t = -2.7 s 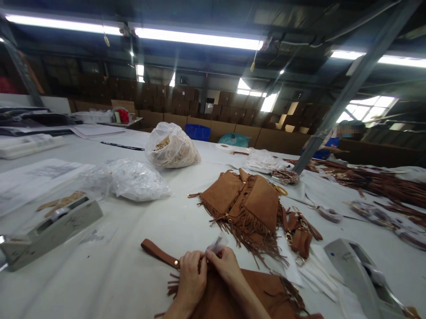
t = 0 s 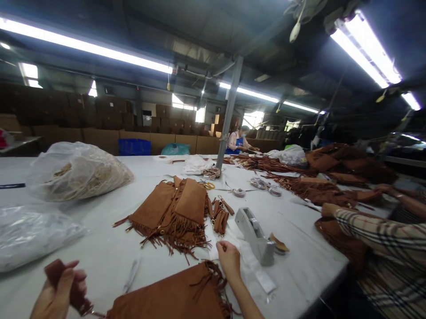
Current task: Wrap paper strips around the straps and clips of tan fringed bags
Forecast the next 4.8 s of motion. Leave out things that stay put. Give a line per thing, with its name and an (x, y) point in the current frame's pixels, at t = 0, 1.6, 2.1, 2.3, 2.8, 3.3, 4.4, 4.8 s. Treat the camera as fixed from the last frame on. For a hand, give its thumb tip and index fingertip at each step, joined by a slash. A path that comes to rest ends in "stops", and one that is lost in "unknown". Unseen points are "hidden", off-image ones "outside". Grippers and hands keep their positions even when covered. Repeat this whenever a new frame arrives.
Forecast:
tan fringed bag: hidden (162, 318) outside outside outside (153, 317) (184, 278) (145, 300)
white paper strap sleeve: hidden (161, 278) (159, 276) (159, 291) (167, 276) (162, 264) (146, 249) (144, 243)
right hand: (216, 243)/(214, 248) (162, 281)/(162, 292) (164, 276)/(164, 297) (164, 278)/(164, 292) (173, 267)/(174, 273) (168, 258)/(170, 263) (141, 255)/(142, 269) (136, 248)/(138, 253)

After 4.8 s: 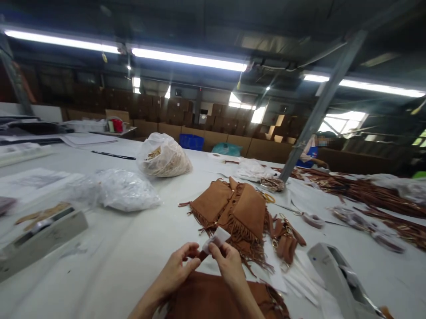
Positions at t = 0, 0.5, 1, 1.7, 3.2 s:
tan fringed bag: (216, 299) (214, 293) (212, 295) (220, 294) (228, 295)
white paper strap sleeve: (216, 241) (207, 234) (205, 232) (204, 224) (213, 242)
left hand: (201, 261)/(202, 254) (194, 259)/(194, 265) (186, 265)/(188, 268) (183, 263)/(186, 264) (180, 269)/(179, 278)
right hand: (211, 243)/(209, 247) (196, 249)/(196, 257) (194, 247)/(197, 261) (188, 253)/(190, 267) (194, 259)/(194, 262)

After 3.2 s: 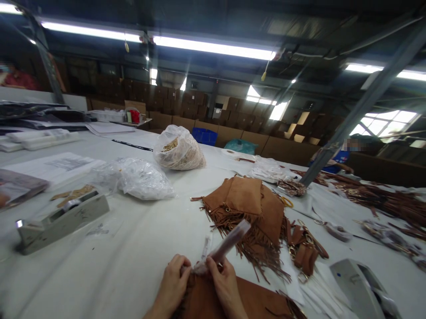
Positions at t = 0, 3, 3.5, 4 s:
tan fringed bag: (243, 300) hidden hidden (238, 318)
white paper strap sleeve: (228, 243) hidden hidden outside

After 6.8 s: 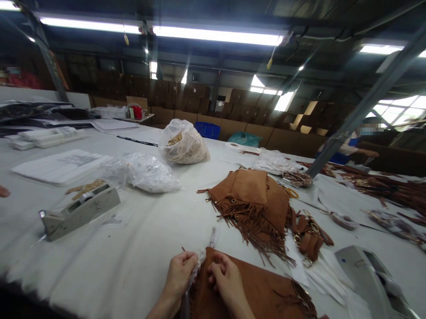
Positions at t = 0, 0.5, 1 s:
left hand: (200, 252)/(200, 259) (201, 259)/(199, 261) (198, 266)/(202, 268)
right hand: (210, 262)/(211, 254) (202, 262)/(207, 249) (198, 263)/(205, 253)

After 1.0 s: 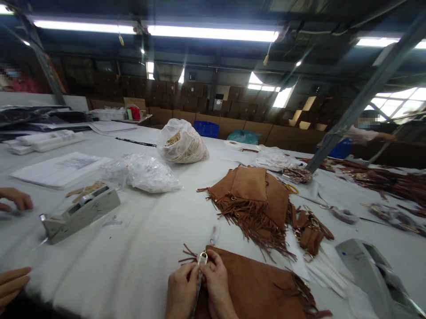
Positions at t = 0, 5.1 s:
tan fringed bag: (253, 287) (151, 233)
white paper strap sleeve: (198, 291) (76, 254)
tan fringed bag: (249, 185) (240, 259)
left hand: (200, 264)/(203, 266) (231, 277)/(229, 286)
right hand: (200, 260)/(207, 251) outside

